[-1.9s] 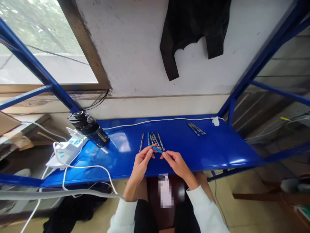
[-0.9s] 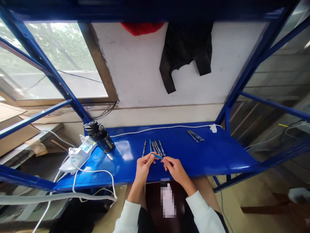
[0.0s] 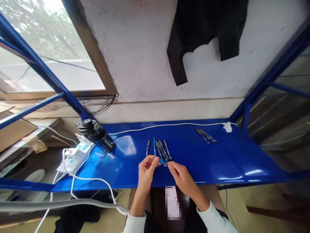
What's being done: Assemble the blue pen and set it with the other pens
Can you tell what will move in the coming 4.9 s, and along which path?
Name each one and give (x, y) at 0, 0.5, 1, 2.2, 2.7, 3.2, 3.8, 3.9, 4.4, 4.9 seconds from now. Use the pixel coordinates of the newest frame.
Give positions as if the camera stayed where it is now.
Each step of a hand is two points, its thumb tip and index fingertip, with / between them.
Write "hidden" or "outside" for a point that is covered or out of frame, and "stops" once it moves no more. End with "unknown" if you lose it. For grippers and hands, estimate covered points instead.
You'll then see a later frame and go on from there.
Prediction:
blue pen (front grip section): (162, 162) (161, 162) (162, 162) (161, 163) (160, 163) (156, 163) (148, 158) (145, 157) (149, 158) (154, 160)
left hand: (158, 157)/(159, 160) (157, 157)/(159, 160) (159, 157)/(159, 161) (156, 157)/(158, 162) (157, 158)/(158, 164) (152, 158)/(153, 166) (142, 156)/(145, 153) (139, 155)/(141, 152) (142, 155)/(146, 153) (154, 159)/(156, 157)

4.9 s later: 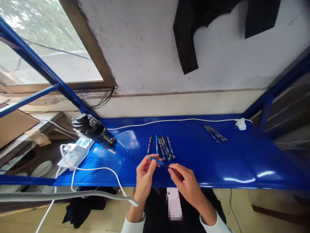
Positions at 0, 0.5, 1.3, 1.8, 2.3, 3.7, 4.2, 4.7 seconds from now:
blue pen (front grip section): (156, 161) (162, 164) (147, 157) (150, 157) (152, 158) (161, 164) stops
thin pen ink refill: (166, 166) (170, 168) (159, 161) (165, 164) (164, 163) hidden hidden hidden
clear pen barrel with blue end: hidden hidden (184, 176) (181, 176) (175, 171) stops
left hand: (155, 159)/(158, 156) (170, 167)/(171, 168) (151, 155)/(154, 160) (157, 158)/(159, 162) (161, 160)/(162, 162) (168, 166)/(168, 165) stops
right hand: (170, 171)/(167, 170) (170, 170)/(170, 172) (174, 169)/(176, 172) (174, 169)/(171, 172) (170, 170)/(165, 161) (171, 171)/(171, 171) (171, 171)/(169, 169) (171, 170)/(169, 166)

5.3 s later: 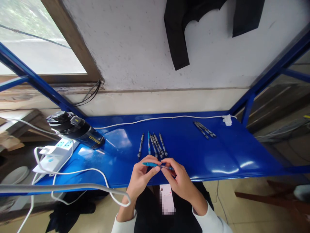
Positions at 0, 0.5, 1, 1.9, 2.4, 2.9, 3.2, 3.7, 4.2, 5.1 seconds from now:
right hand: (163, 169)/(161, 166) (163, 170)/(165, 172) (164, 168)/(163, 174) (161, 170)/(165, 173) (161, 170)/(166, 174) (162, 168)/(162, 172) (164, 169)/(167, 167) (166, 168)/(166, 168) (166, 167)/(166, 163) (167, 162)/(171, 178)

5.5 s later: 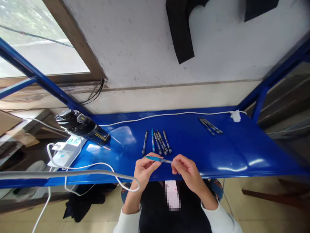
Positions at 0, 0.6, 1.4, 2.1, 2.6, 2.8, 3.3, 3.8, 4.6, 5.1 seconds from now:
blue pen (front grip section): (160, 160) (159, 159) (160, 159) (163, 162) (169, 163) (170, 162) (168, 161) (204, 161) (206, 148) (186, 140)
clear pen barrel with blue end: (167, 161) (166, 161) (167, 162) (171, 162) (176, 159) (177, 157) (177, 156) (193, 153) (218, 148) (190, 147)
left hand: (162, 162)/(162, 161) (158, 158)/(159, 157) (157, 159)/(159, 159) (163, 162)/(161, 161) (168, 167)/(169, 164) (170, 166)/(172, 161) (166, 167)/(169, 159) (157, 159)/(158, 151) (165, 191)/(168, 194) (159, 157)/(158, 142)
right hand: (172, 161)/(173, 169) (172, 160)/(175, 172) (170, 163)/(172, 173) (174, 160)/(174, 165) (177, 159)/(176, 159) (177, 158)/(174, 151) (172, 157)/(173, 154) (215, 151)/(220, 160) (228, 136)/(226, 147) (183, 145)/(180, 135)

